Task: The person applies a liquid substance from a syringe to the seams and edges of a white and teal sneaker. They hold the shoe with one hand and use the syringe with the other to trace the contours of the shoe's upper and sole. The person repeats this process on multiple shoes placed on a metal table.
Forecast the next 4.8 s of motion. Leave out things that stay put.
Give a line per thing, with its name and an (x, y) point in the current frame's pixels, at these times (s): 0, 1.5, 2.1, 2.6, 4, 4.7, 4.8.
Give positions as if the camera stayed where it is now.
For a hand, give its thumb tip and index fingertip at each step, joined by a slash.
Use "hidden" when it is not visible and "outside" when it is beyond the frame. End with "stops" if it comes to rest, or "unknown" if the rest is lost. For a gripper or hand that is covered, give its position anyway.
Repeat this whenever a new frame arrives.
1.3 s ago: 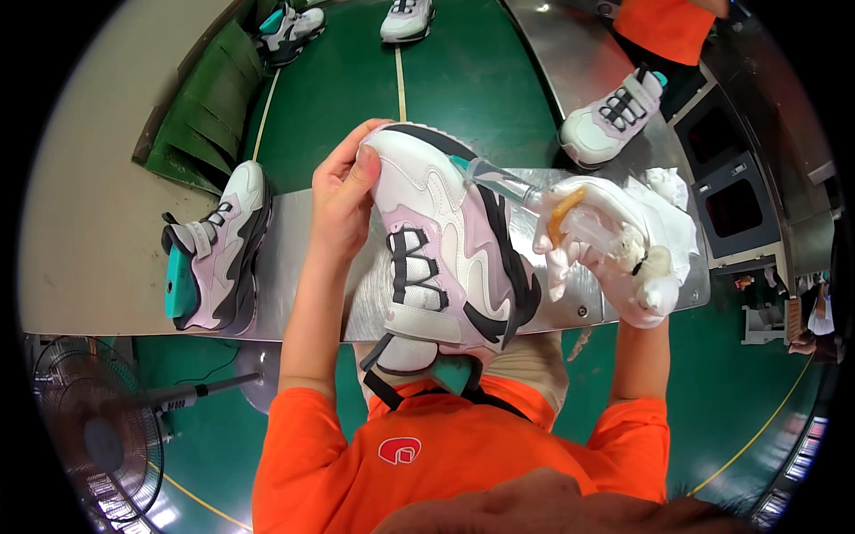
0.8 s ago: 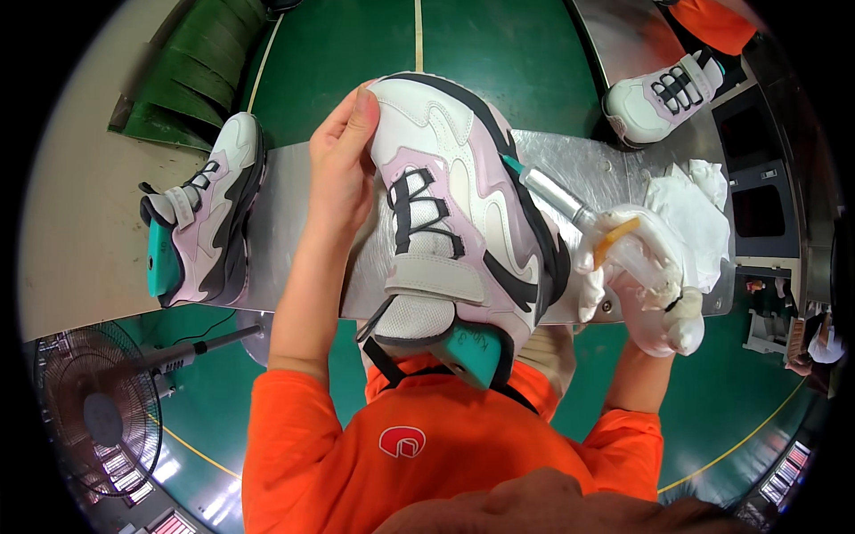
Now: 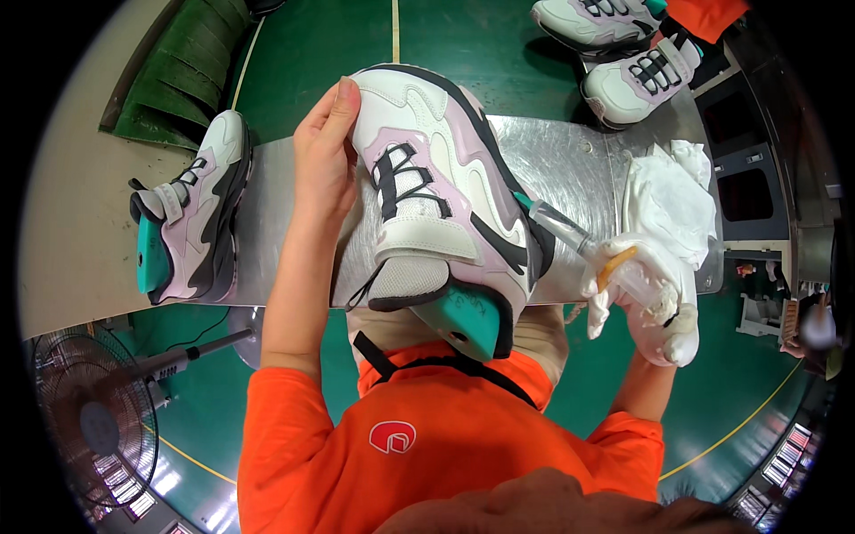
white and pink sneaker: (441, 207) outside stops
white and pink sneaker: (594, 23) (586, 18) (428, 189) (442, 281) (430, 255) (416, 252) (416, 250)
clear syringe with teal tip: (594, 254) (635, 247) (655, 237) (679, 269) (622, 273) (569, 255) (567, 257)
left hand: (345, 82)/(376, 83) outside/(636, 17) (346, 185)/(386, 154) (361, 294)/(378, 277) (383, 311)/(396, 302) stops
right hand: (671, 365)/(603, 237) (569, 277)/(625, 252) (617, 265)/(657, 220) (703, 340)/(695, 284) (721, 358)/(623, 263) (694, 322)/(560, 241) (692, 326)/(561, 242)

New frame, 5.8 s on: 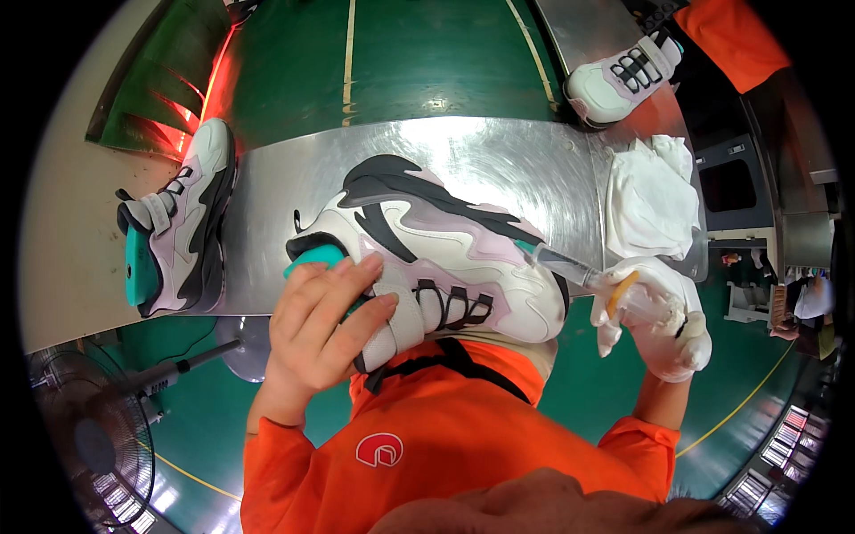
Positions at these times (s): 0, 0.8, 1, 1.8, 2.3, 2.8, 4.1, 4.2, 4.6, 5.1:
white and pink sneaker: (427, 260) (454, 283) (459, 285) (458, 289) (499, 259) (499, 233) (416, 225) (411, 215) (410, 208) (340, 46)
clear syringe with teal tip: (598, 282) (622, 318) (619, 328) (616, 351) (575, 335) (540, 323) (523, 180) (507, 164) (524, 174) (639, 196)
left hand: (372, 310)/(381, 294) (402, 351)/(386, 326) (417, 356)/(394, 331) (424, 354)/(406, 333) (427, 305)/(432, 254) (427, 292)/(448, 169) (327, 117)/(357, 72) (317, 110)/(346, 77) (324, 100)/(356, 79) outside
right hand: (689, 366)/(609, 269) (681, 381)/(618, 305) (669, 390)/(608, 313) (654, 426)/(604, 334) (537, 427)/(576, 337) (504, 405)/(540, 339) (632, 351)/(530, 140) (616, 310)/(506, 147) (630, 289)/(523, 164) (615, 244)/(637, 191)

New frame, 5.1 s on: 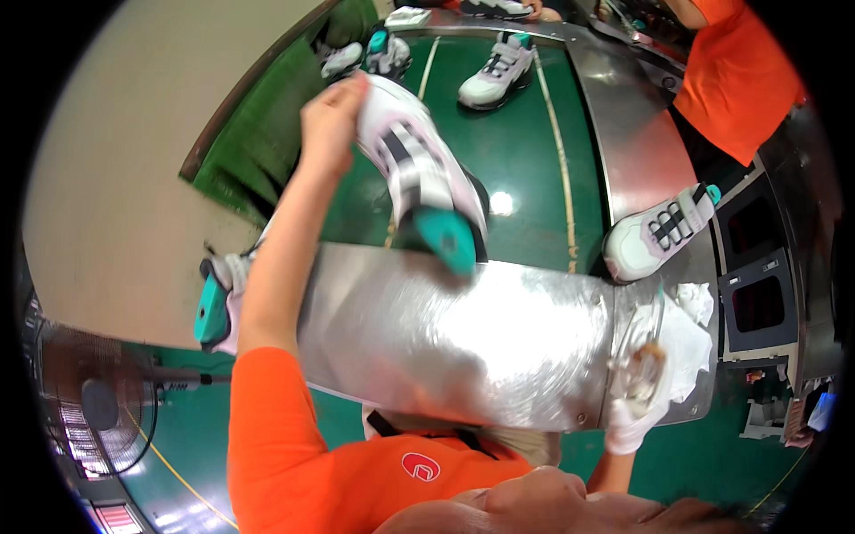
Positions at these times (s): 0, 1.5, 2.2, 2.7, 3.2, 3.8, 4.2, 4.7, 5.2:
white and pink sneaker: (421, 167) (562, 83) (562, 83) (562, 83) (562, 83) (562, 83) (562, 83) hidden hidden
white and pink sneaker: hidden (614, 144) (481, 378) (413, 372) (409, 369) (408, 361) (405, 361) (409, 360) (414, 363)
clear syringe with teal tip: (647, 354) (636, 380) (646, 382) (648, 408) (602, 396) (524, 373) (522, 369) (532, 373) (554, 390)
left hand: (365, 79)/(374, 85) (615, 154)/(592, 125) (447, 377)/(478, 302) (376, 409)/(373, 414) (376, 410)/(372, 416) (386, 397)/(387, 402) stops
right hand: (612, 397)/(648, 346) (573, 404)/(635, 382) (603, 404)/(652, 369) (619, 445)/(660, 396) (613, 456)/(613, 387) (575, 431)/(526, 357) (579, 427)/(522, 358) (599, 434)/(544, 363) (615, 451)/(579, 380)

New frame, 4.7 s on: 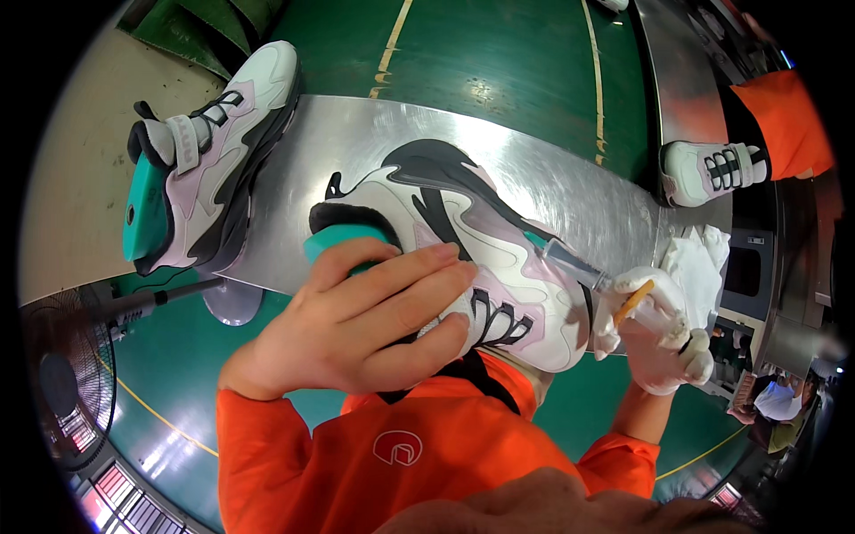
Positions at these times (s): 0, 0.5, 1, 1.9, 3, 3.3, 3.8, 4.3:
white and pink sneaker: (457, 259) (465, 264) (479, 275) (466, 304) (514, 269) (510, 268) (489, 278) (493, 265)
clear syringe with teal tip: (615, 290) (626, 311) (634, 344) (618, 384) (556, 355) (546, 360) (658, 277) (582, 166)
left hand: (427, 311)/(442, 324) (426, 313)/(437, 319) (427, 327)/(432, 309) (423, 363)/(436, 383) (468, 304)/(477, 236) (463, 306)/(473, 235) (423, 313)/(444, 309) (444, 309)/(448, 316)
right hand: (695, 375)/(619, 277) (699, 393)/(639, 301) (684, 428)/(634, 332) (642, 455)/(603, 365) (507, 428)/(553, 369) (512, 432)/(548, 375) (613, 371)/(661, 287) (598, 253)/(559, 214)

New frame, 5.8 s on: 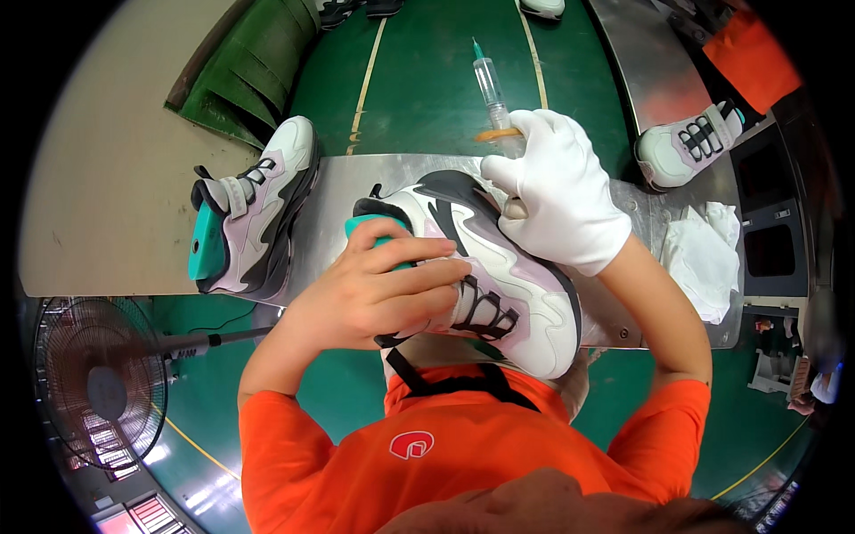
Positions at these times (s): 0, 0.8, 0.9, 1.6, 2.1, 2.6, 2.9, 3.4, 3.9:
white and pink sneaker: (474, 274) (479, 280) (481, 279) (527, 265) (524, 309) (550, 315) (540, 321) (544, 293) (503, 238)
clear syringe with teal tip: (497, 117) (669, 178) (690, 217) (668, 292) (673, 313) (726, 365) (716, 347) (710, 306) (633, 240)
left hand: (428, 312)/(444, 294) (421, 324)/(431, 303) (427, 330)/(432, 307) (559, 310)/(586, 259) (557, 296)/(594, 199) (581, 259)/(607, 170) (578, 263)/(608, 174) (561, 216)/(581, 134) (466, 129)/(479, 85)
right hand: (514, 192)/(507, 172) (622, 228)/(654, 161) (631, 266)/(692, 201) (610, 326)/(664, 285) (638, 345)/(672, 300) (726, 511)/(746, 333) (734, 483)/(723, 324) (731, 466)/(714, 282) (700, 358)/(632, 219)

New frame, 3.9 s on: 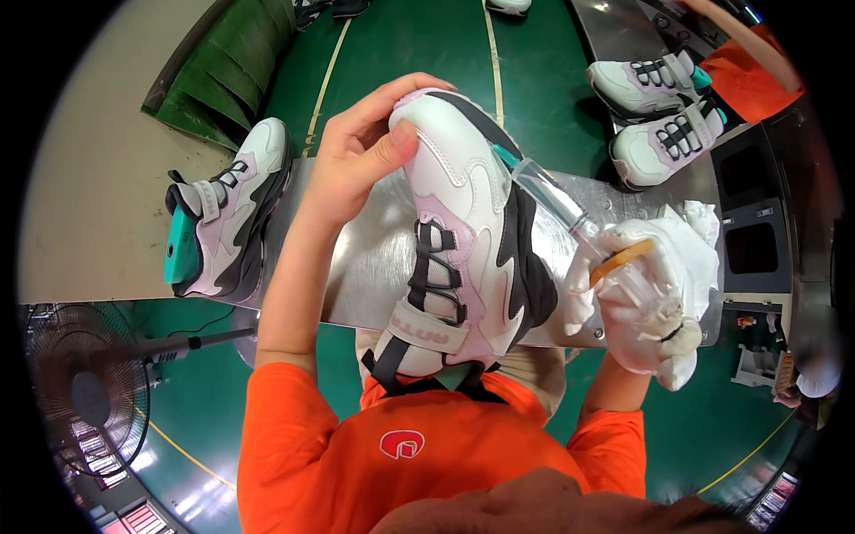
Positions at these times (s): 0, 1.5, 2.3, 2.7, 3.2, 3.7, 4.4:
white and pink sneaker: (461, 240) outside outside outside outside hidden hidden
white and pink sneaker: (645, 84) (645, 84) (641, 80) (550, 134) (461, 299) (472, 291) (458, 289)
clear syringe with teal tip: (594, 240) (635, 313) (629, 300) (659, 293) (667, 316) (635, 323) (586, 307)
left hand: (419, 133)/(441, 86) (528, 2)/(522, 7) (652, 56)/(677, 67) (481, 119)/(530, 92) (411, 341)/(426, 339) (428, 326)/(440, 322) (432, 327)/(444, 323)
right hand: (666, 361)/(595, 219) (571, 335)/(628, 309) (579, 316)/(614, 303) (608, 310)/(657, 283) (635, 367)/(667, 313) (671, 392)/(638, 314) (668, 379)/(585, 292)

